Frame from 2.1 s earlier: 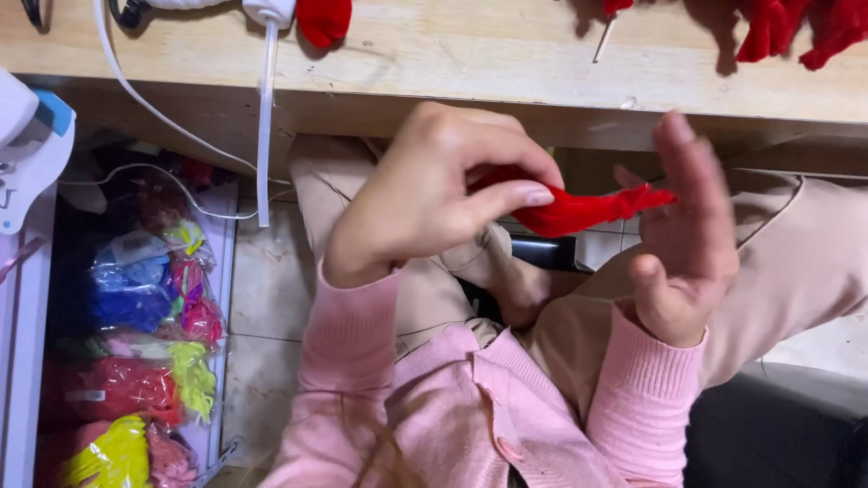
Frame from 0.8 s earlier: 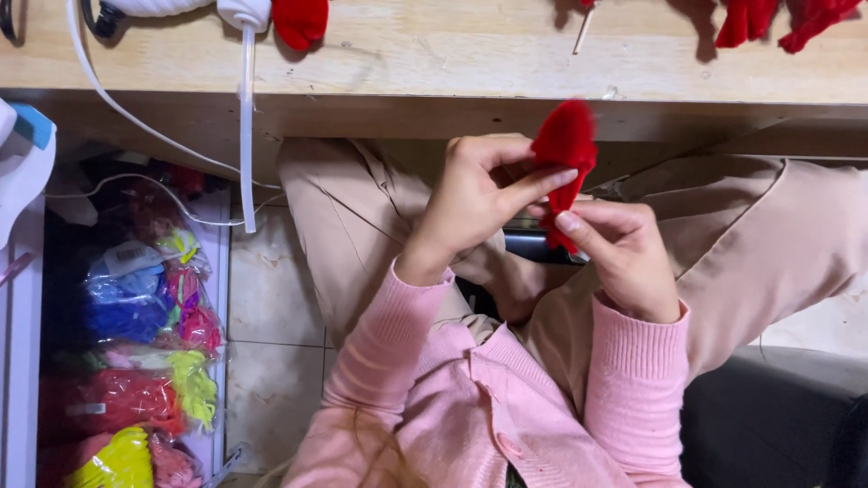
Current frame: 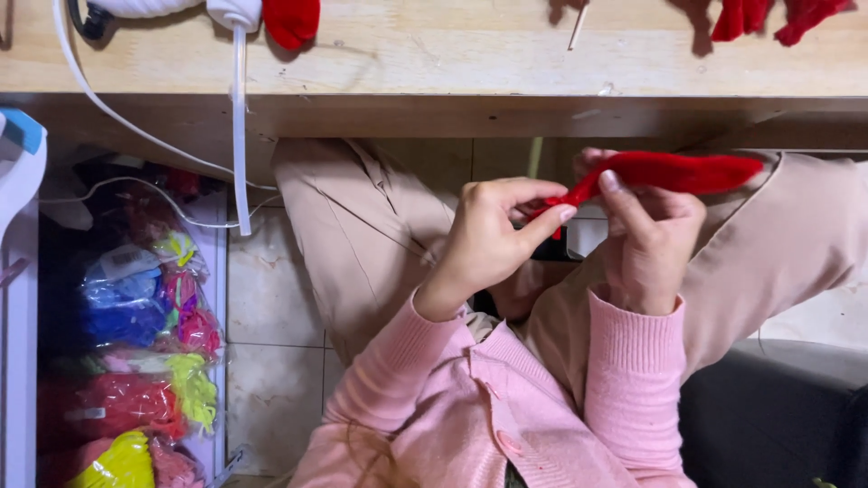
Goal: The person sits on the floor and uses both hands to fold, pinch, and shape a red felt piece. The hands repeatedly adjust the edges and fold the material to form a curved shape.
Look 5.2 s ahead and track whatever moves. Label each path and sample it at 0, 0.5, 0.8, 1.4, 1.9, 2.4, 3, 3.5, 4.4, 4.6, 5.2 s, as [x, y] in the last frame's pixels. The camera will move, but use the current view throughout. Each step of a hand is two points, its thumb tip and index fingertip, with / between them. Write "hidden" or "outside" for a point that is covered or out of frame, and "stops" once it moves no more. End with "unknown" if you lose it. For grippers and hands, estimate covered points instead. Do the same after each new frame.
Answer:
red fuzzy petal-shaped piece: [651, 171] [659, 192] [662, 187] [659, 177] [649, 186] [649, 188] [647, 181] [650, 178] [665, 176] [667, 175] [644, 192]
left hand: [570, 210]/[569, 189] [568, 221]/[565, 195] [573, 212]/[573, 189] [570, 215]/[581, 211] [561, 230]/[552, 205] [562, 214]/[573, 199] [570, 228]/[581, 208] [581, 244]/[577, 225] [562, 207]/[583, 197] [563, 207]/[583, 198] [565, 207]/[571, 192]
right hand: [599, 174]/[609, 156] [570, 183]/[585, 173] [582, 175]/[579, 171] [584, 178]/[573, 170] [561, 188]/[569, 174] [579, 171]/[566, 171] [574, 174]/[569, 171] [578, 171]/[576, 164] [590, 159]/[581, 154] [591, 159]/[584, 152] [581, 165]/[575, 156]

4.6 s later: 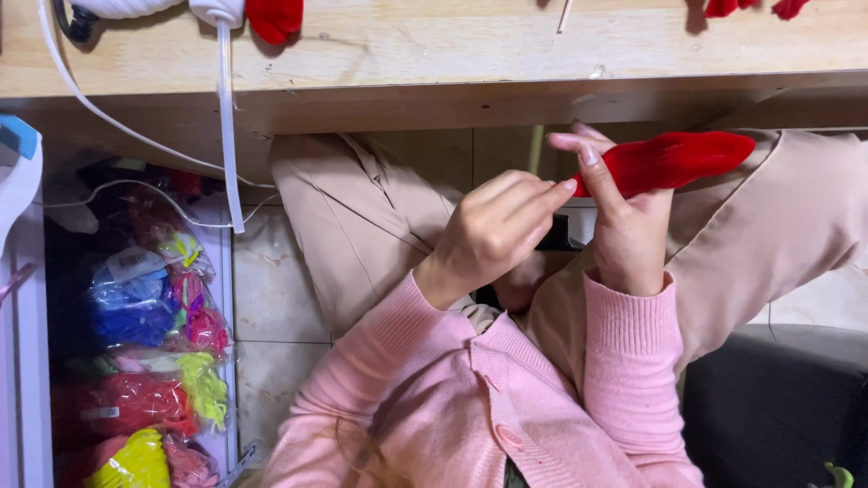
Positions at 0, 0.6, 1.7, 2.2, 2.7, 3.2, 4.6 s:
red fuzzy petal-shaped piece: [658, 161] [637, 179] [624, 150] [623, 156] [611, 170] [589, 180] [606, 179]
left hand: [554, 197]/[573, 187] [557, 197]/[563, 182] [552, 195]/[545, 199] [557, 214]/[560, 231] [561, 228]/[559, 225] [534, 227]/[540, 219] [540, 197]/[546, 189]
right hand: [582, 148]/[575, 141] [572, 155]/[566, 145] [567, 167]/[572, 146] [564, 178]/[558, 176] [556, 180]/[547, 184] [628, 139]/[568, 167] [558, 169]/[544, 150]

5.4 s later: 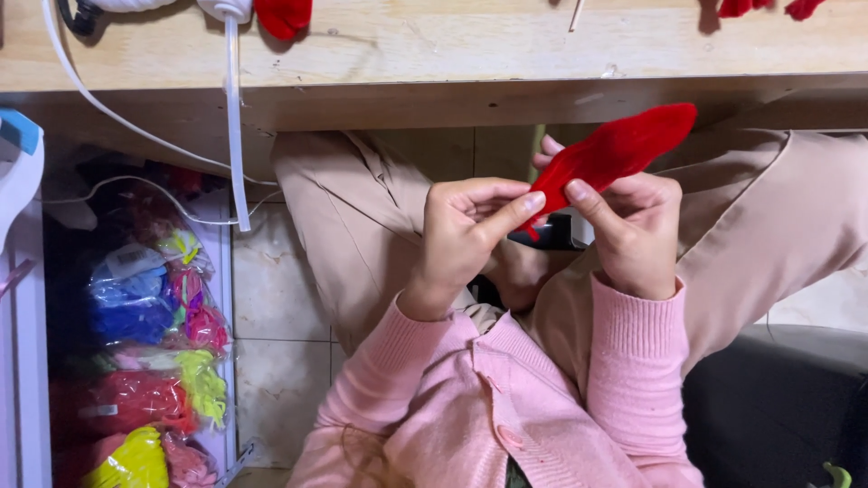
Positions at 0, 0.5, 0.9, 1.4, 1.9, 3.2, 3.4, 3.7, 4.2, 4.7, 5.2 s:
red fuzzy petal-shaped piece: [609, 155] [621, 181] [621, 177] [614, 177] [611, 177] [606, 176] [605, 185] [597, 197] [596, 185] [590, 180] [537, 215]
left hand: [546, 201]/[542, 186] [547, 204]/[542, 188] [558, 215]/[557, 216] [557, 230]/[547, 244] [554, 224]/[547, 239] [549, 229]/[548, 244] [539, 237]/[540, 241] [538, 224]/[538, 210] [515, 184]/[525, 180] [551, 240]/[542, 227] [551, 173]/[545, 163]
right hand: [557, 183]/[552, 171] [545, 195]/[554, 174] [554, 190]/[550, 178] [531, 205]/[541, 187] [566, 172]/[543, 179] [554, 174]/[539, 148] [553, 183]/[538, 155] [542, 191]/[529, 148] [631, 167]/[573, 170] [541, 200]/[536, 181] [504, 248]/[515, 244]

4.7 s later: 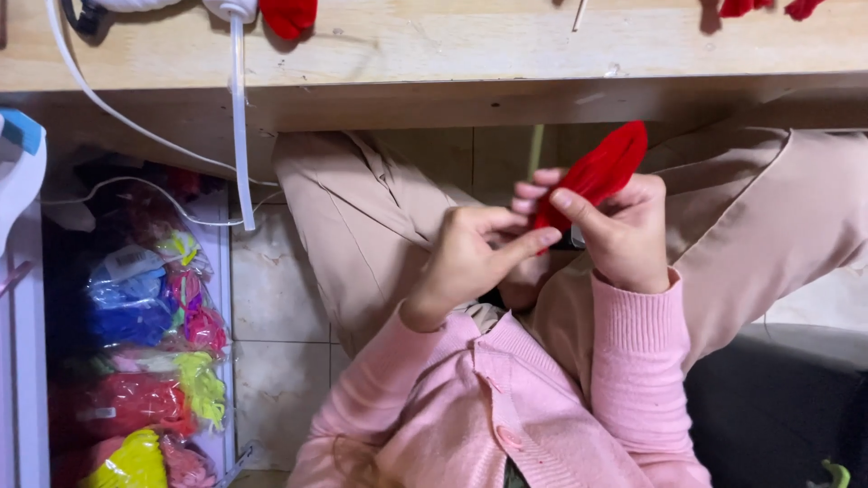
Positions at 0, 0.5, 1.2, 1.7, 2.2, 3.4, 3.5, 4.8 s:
red fuzzy petal-shaped piece: [594, 178] [542, 213] [554, 212] [554, 216] [563, 216] [559, 213] [560, 211] [566, 212]
left hand: [555, 238]/[545, 226] [556, 171]/[549, 162] [547, 182]/[545, 171] [552, 174]/[556, 165] [561, 186]/[560, 160] [548, 158]/[585, 148] [548, 161]/[588, 144] [561, 171]/[569, 162]
right hand: [545, 198]/[540, 179] [509, 247]/[519, 242] [509, 254]/[530, 254] [528, 249]/[551, 256] [539, 233]/[550, 261] [570, 213]/[546, 234] [570, 212]/[547, 230] [554, 224]/[546, 220]

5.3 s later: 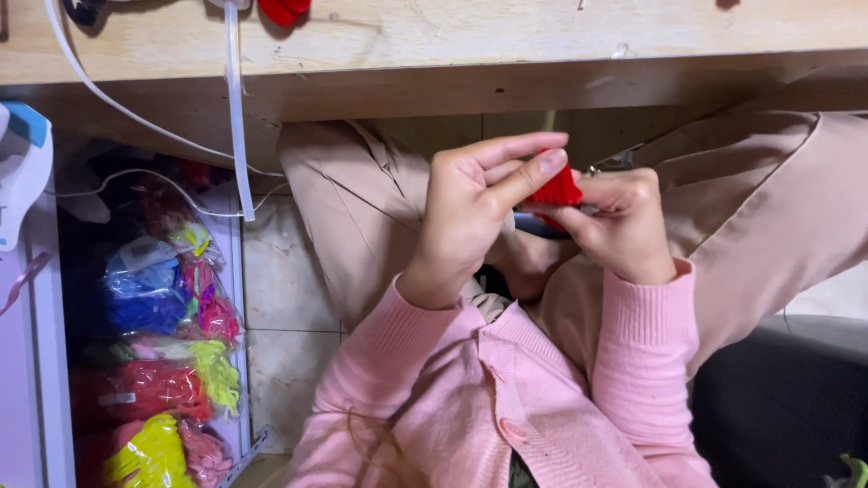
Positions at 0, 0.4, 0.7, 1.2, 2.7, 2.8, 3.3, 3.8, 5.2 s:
red fuzzy petal-shaped piece: [556, 190] [547, 194] [613, 149] [608, 139] [634, 156] [627, 156] [623, 170] [616, 169] [657, 28]
left hand: [558, 162]/[566, 137] [553, 152]/[563, 119] [543, 171]/[517, 115] [553, 181]/[549, 176] [575, 217]/[573, 238] [573, 224]/[569, 246] [568, 239]/[559, 261] [555, 229]/[549, 251] [570, 122]/[563, 94]
right hand: [534, 202]/[540, 201] [521, 215]/[521, 204] [583, 153]/[568, 142] [573, 156]/[558, 153] [565, 171]/[565, 187] [566, 169]/[562, 188] [557, 185]/[574, 159] [542, 184]/[541, 169] [589, 36]/[536, 60]

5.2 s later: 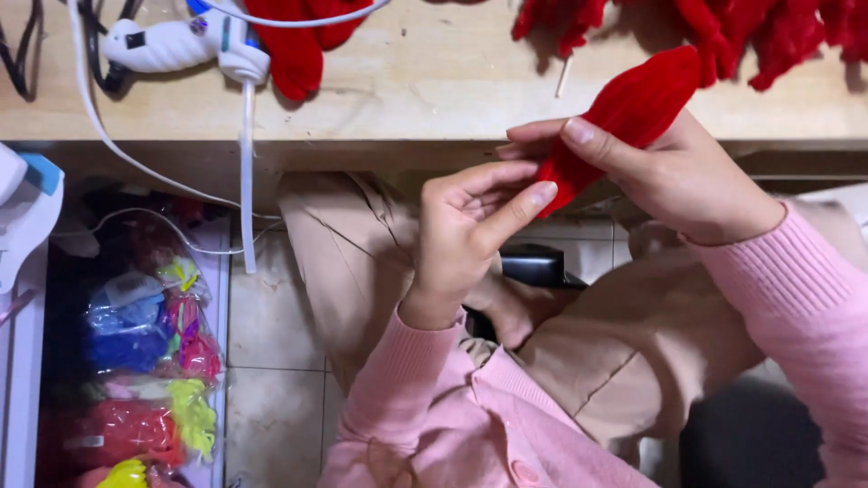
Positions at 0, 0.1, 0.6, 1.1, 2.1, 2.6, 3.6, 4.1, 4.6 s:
red fuzzy petal-shaped piece: [620, 122] [620, 104] [620, 112] [616, 119] [617, 149] [608, 135] [560, 178] stops
left hand: [548, 194]/[542, 168] [548, 177]/[547, 154] [558, 194]/[548, 163] [565, 209]/[569, 188] [586, 224]/[580, 227] [560, 211]/[561, 206] [544, 156]/[533, 159] [562, 182]/[557, 172] [570, 181]/[567, 168]
right hand: [562, 128]/[518, 140] [566, 105]/[514, 126] [568, 140]/[524, 127] [585, 135]/[527, 132] [600, 120]/[542, 149] [550, 170]/[504, 160] [537, 241]/[533, 263] [536, 239]/[536, 262] [539, 242]/[531, 258]

